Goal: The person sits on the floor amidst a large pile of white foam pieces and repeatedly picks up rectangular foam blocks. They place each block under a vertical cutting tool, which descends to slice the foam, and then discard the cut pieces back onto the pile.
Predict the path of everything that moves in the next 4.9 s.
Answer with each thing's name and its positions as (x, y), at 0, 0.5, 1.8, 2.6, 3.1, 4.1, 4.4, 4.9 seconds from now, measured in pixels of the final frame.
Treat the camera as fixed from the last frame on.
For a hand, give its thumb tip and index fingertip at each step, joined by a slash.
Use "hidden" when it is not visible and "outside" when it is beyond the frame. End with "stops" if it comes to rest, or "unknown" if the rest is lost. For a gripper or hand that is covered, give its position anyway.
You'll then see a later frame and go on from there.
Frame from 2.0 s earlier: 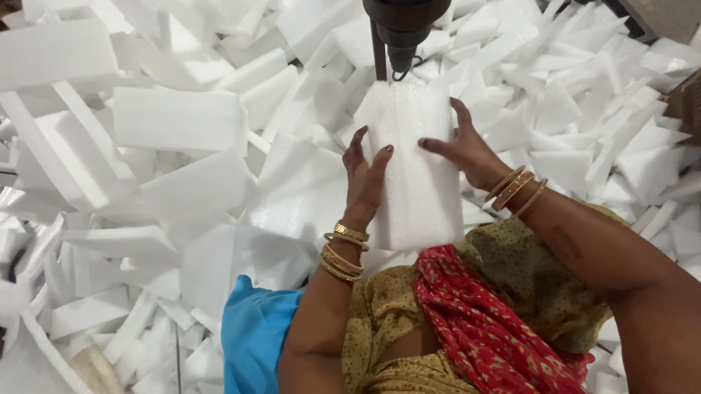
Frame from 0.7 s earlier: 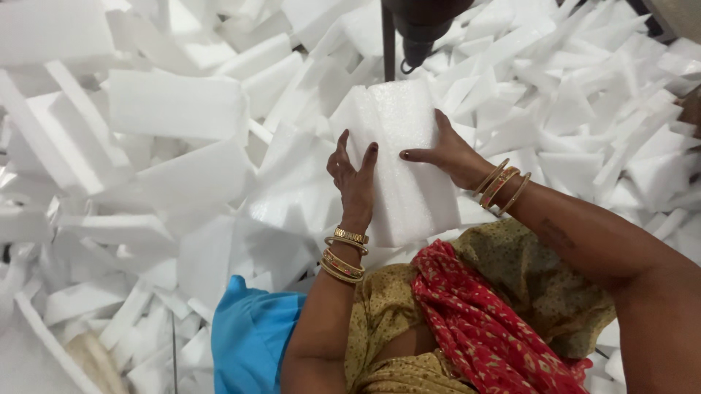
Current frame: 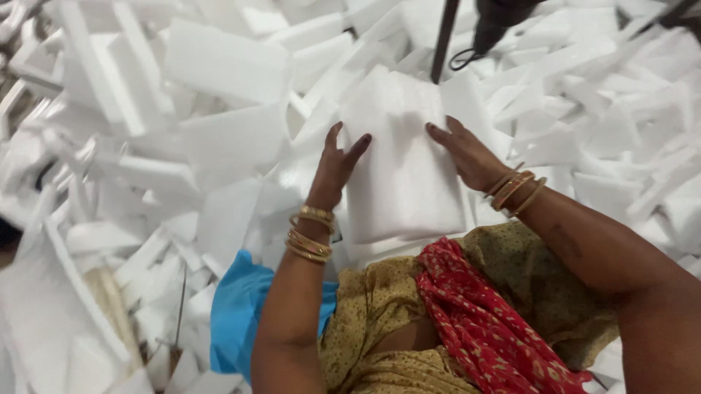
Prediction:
white foam channel assembly: (403, 159) (352, 176) (65, 237) stops
wide white foam slab: hidden (376, 239) (376, 239) (376, 239) (362, 265) (291, 325) (351, 184) (288, 130)
left hand: (371, 139)/(339, 122) (328, 175)/(318, 164) (367, 293)/(374, 269) (335, 262)/(338, 236) (318, 266)/(320, 238) (336, 193)/(325, 141) (345, 158)/(314, 114) (289, 121)/(270, 99)
right hand: (428, 125)/(446, 117) (421, 142)/(411, 164) (412, 208)/(411, 194) (400, 184)/(407, 166) (400, 225)/(406, 193) (398, 150)/(399, 139) (399, 145)/(389, 127) (460, 165)/(484, 157)

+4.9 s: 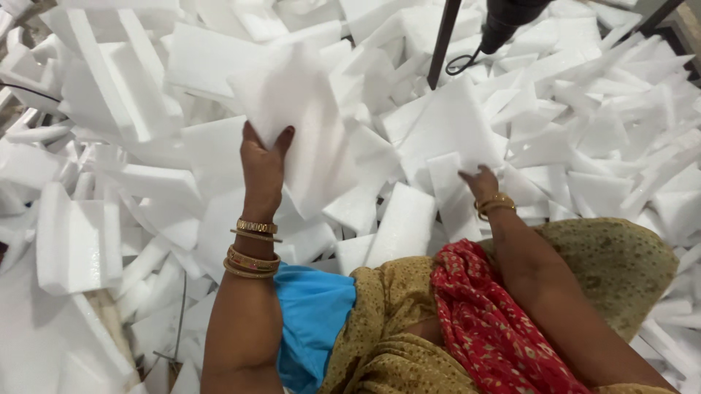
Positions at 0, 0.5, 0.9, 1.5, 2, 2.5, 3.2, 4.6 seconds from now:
wide white foam slab: (298, 129) (248, 113) (250, 125) (324, 198) hidden hidden (341, 200) hidden
narrow white foam strip: hidden hidden hidden (386, 184) (448, 207) (432, 197) (428, 169) (459, 153)
left hand: (292, 128)/(273, 108) (249, 120)/(229, 111) (262, 122)/(246, 116) (314, 151)/(311, 135) (397, 194)/(383, 126) (387, 174)/(361, 134) (341, 145)/(298, 113) (405, 174)/(397, 140)
right hand: (455, 170)/(478, 162) (402, 159)/(416, 141) (383, 166)/(404, 149) (386, 177)/(384, 170) (442, 141)/(427, 135) (453, 134)/(443, 131) (438, 132)/(431, 132) (473, 117)/(460, 118)

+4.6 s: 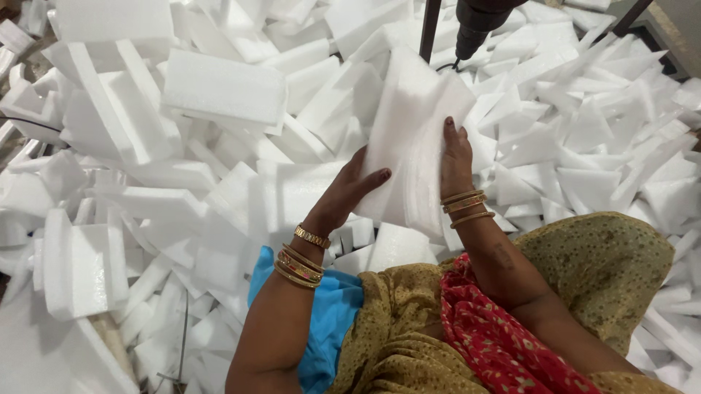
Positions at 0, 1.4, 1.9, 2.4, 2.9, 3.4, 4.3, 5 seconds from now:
wide white foam slab: (403, 142) (262, 137) (276, 137) (287, 139) (327, 161) (350, 184) (347, 161) (341, 178)
narrow white foam strip: (440, 153) (365, 215) (344, 289) (377, 223) (405, 202) (414, 196) (373, 211) (374, 224)
left hand: (388, 174)/(381, 145) (256, 132)/(220, 124) (268, 129)/(240, 117) (270, 129)/(245, 114) (304, 139)/(282, 115) (342, 182)/(326, 140) (324, 162)/(300, 154) (345, 162)/(318, 129)
right hand: (449, 119)/(438, 121) (377, 202)/(368, 213) (351, 286)/(327, 254) (393, 213)/(389, 210) (417, 169)/(408, 156) (439, 184)/(430, 159) (375, 213)/(377, 192) (371, 216)/(364, 191)

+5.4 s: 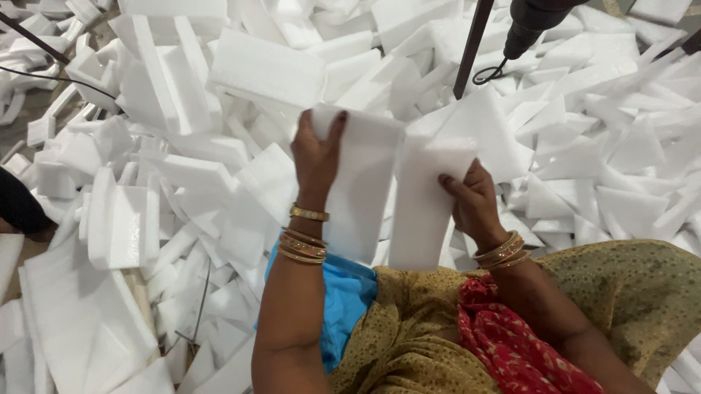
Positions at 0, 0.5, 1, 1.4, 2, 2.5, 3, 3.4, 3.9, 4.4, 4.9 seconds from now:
wide white foam slab: (356, 184) (388, 204) (401, 220) (417, 212) (412, 215) (408, 209) (409, 209) (410, 209) (412, 207) (452, 222) (466, 216)
narrow white foam strip: (429, 202) (427, 201) (424, 209) (452, 187) (438, 205) (451, 207) (453, 204) (452, 209) (454, 206) (487, 222) (502, 216)
left hand: (346, 115)/(328, 113) (370, 125)/(361, 127) (388, 143)/(385, 140) (439, 180)/(416, 129) (430, 168)/(408, 121) (414, 160)/(397, 116) (417, 163)/(397, 116) (419, 161)/(397, 115) (423, 159)/(400, 116) (455, 163)/(439, 132) (469, 158)/(455, 135)
right hand: (444, 176)/(444, 161) (428, 182)/(425, 156) (432, 211)/(445, 168) (457, 194)/(471, 164) (452, 189)/(462, 139) (461, 176)/(471, 134) (467, 166)/(479, 129) (466, 167)/(477, 132) (467, 166)/(482, 127) (497, 164)/(499, 139) (509, 157)/(498, 150)

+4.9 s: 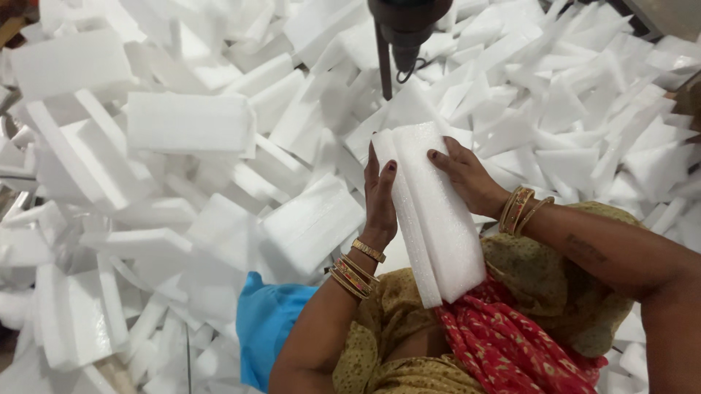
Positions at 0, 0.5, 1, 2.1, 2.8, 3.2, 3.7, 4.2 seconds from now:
wide white foam slab: (407, 219) (412, 194) (404, 161) (425, 214) (434, 215) (424, 212) (402, 217) (423, 219)
narrow white foam strip: (441, 210) (439, 186) (443, 165) (458, 197) (466, 195) hidden hidden hidden
left hand: (393, 162)/(377, 137) (377, 136)/(413, 128) (368, 99)/(404, 93) (397, 155)/(373, 132) (418, 188)/(378, 150) (401, 199)/(371, 181) (372, 226)/(347, 192) (405, 223)/(394, 198)
right hand: (431, 151)/(422, 144) (425, 127)/(415, 129) (423, 91)/(414, 105) (439, 143)/(443, 132) (445, 179)/(444, 150) (433, 209)/(423, 170) (448, 216)/(432, 197) (462, 163)/(460, 130)

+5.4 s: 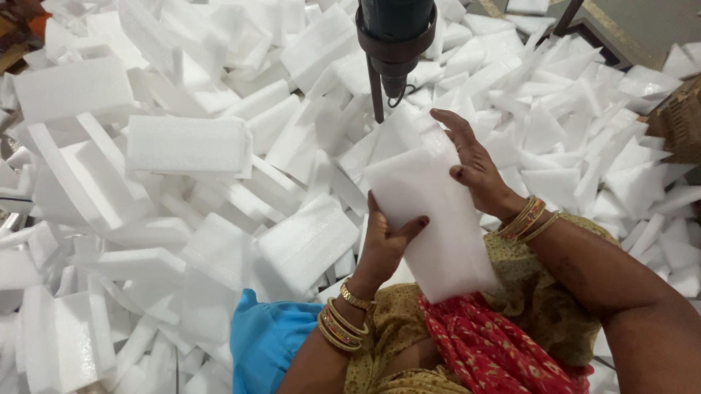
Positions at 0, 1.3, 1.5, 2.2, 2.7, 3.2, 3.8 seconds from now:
wide white foam slab: (429, 224) (444, 243) (443, 242) (435, 236) (424, 216) (393, 176) (420, 207)
narrow white foam strip: (460, 186) hidden hidden (471, 217) (451, 203) (425, 172) (449, 198)
left hand: (425, 219)/(396, 183) (442, 239)/(412, 190) (440, 239)/(411, 190) (432, 229)/(405, 184) (415, 200)/(390, 164) (382, 149)/(369, 126) (414, 188)/(387, 163)
right hand: (452, 169)/(436, 111) (463, 149)/(460, 153) (462, 151)/(450, 154) (452, 138)/(448, 151) (433, 100)/(407, 135) (403, 60)/(377, 84) (414, 100)/(405, 126)

